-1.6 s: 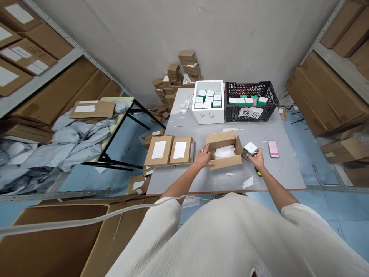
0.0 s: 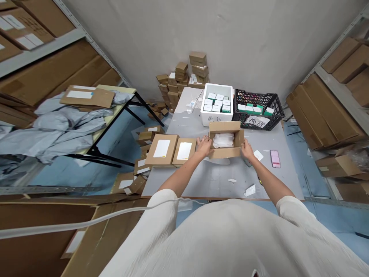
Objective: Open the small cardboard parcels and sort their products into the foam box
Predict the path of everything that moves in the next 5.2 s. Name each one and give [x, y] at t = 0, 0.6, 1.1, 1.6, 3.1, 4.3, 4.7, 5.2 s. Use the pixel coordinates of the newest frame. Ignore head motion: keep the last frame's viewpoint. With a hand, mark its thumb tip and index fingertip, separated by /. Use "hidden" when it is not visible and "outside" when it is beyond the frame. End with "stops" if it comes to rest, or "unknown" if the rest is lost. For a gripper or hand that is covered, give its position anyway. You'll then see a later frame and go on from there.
green and white product box: [255, 157] [255, 157] [254, 158] [245, 161] [236, 163] stops
open cardboard box with white padding: [225, 141] [220, 130] stops
left hand: [213, 150]/[212, 144] [215, 144]/[217, 138] [230, 153]/[233, 148] [240, 165]/[242, 153] [234, 172]/[234, 155] [232, 170]/[233, 162] [233, 170]/[231, 166] [231, 169]/[232, 162]
right hand: [242, 144]/[242, 138] [237, 140]/[235, 135] [251, 154]/[254, 146] [247, 164]/[247, 154] [242, 154]/[239, 152] [242, 162]/[236, 160] [235, 164]/[235, 161] [234, 165]/[234, 161]

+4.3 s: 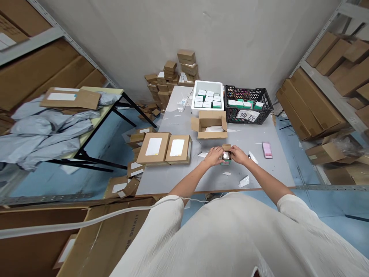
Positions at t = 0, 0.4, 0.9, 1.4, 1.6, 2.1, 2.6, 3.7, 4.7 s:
pink bottle with silver cap: [227, 155] [225, 155] [223, 155] [226, 149] [229, 145] [228, 140] [229, 141] [229, 141] [228, 138]
left hand: [223, 162]/[225, 154] [224, 162]/[223, 158] [223, 161]/[224, 154] [224, 161]/[225, 145] [226, 162]/[226, 146] [229, 149]/[226, 142] [232, 149]/[226, 138] [229, 141]/[226, 139] [232, 143]/[228, 136]
right hand: [233, 154]/[228, 152] [227, 156]/[227, 153] [225, 156]/[225, 153] [228, 148]/[229, 144] [233, 139]/[235, 135] [231, 136]/[232, 130] [231, 142]/[231, 140] [232, 142]/[235, 143] [233, 139]/[232, 135]

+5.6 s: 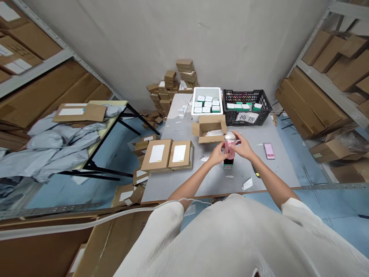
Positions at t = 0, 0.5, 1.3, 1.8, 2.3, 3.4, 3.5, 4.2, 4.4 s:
pink bottle with silver cap: [230, 145] [232, 146] [231, 154] [231, 157] [229, 159] [230, 161] [230, 161] hidden hidden
left hand: [230, 154]/[230, 145] [224, 160]/[225, 149] [221, 160]/[221, 155] [221, 161]/[221, 155] [221, 160]/[221, 155] [225, 160]/[223, 155] [226, 161]/[224, 155] [228, 166]/[227, 159] [228, 166]/[227, 158]
right hand: [228, 145]/[229, 131] [234, 145]/[236, 137] [232, 159]/[231, 150] [231, 163]/[229, 154] [230, 163]/[225, 153] [236, 156]/[237, 154] [235, 158]/[235, 154] [233, 163]/[233, 159] [234, 164]/[233, 160]

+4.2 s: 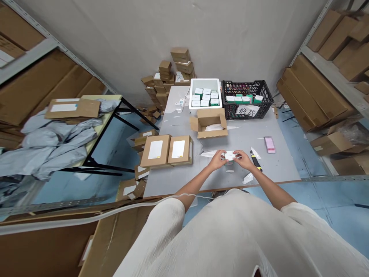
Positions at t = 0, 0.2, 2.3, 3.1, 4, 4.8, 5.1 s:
green and white product box: [229, 157] [229, 157] [200, 101] [191, 93] stops
open cardboard box with white padding: [211, 124] [211, 124] [211, 124] [211, 124] [210, 130] [197, 131] [184, 123]
left hand: [228, 161]/[227, 154] [228, 162]/[226, 154] [199, 113]/[192, 106] [192, 108]/[186, 99] [197, 131]/[198, 133] [184, 143]/[181, 136] [162, 143]/[159, 134]
right hand: [233, 159]/[233, 154] [234, 159]/[233, 155] [201, 93]/[205, 89] [191, 98]/[191, 96] [218, 128]/[219, 126] [210, 131]/[210, 125] [195, 124]/[199, 117]

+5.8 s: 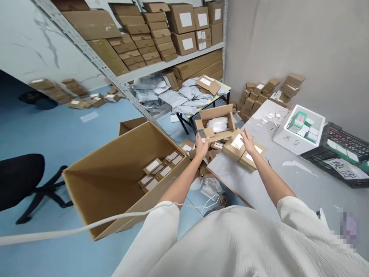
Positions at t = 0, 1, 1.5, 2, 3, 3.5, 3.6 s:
small taped cardboard parcel with white label: [253, 155] [254, 154] [256, 156] [258, 159] [288, 184] [286, 184] [285, 184]
right hand: [243, 132]/[243, 127] [260, 159]/[259, 158] [265, 163]/[265, 160] [265, 167]/[264, 166] [309, 206]/[305, 200] [307, 190]/[307, 180] [308, 190]/[309, 181]

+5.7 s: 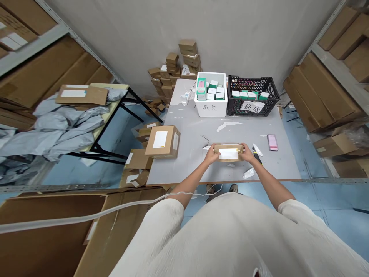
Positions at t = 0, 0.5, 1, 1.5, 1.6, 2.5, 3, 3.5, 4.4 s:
small taped cardboard parcel with white label: [228, 152] [228, 149] [227, 151] [231, 143] [231, 143] [217, 140] [217, 139] [233, 140] [218, 143]
left hand: [220, 153]/[217, 144] [219, 157]/[216, 152] [220, 149]/[215, 140] [222, 149]/[218, 141] [222, 150]/[219, 142] [222, 142]/[220, 135] [210, 144]/[210, 136] [228, 148]/[230, 140] [208, 147]/[207, 143]
right hand: [239, 154]/[239, 144] [237, 156]/[239, 152] [235, 147]/[239, 140] [241, 145]/[245, 142] [241, 146]/[244, 144] [225, 142]/[224, 139] [219, 143]/[226, 134] [236, 145]/[242, 136] [226, 149]/[230, 144]

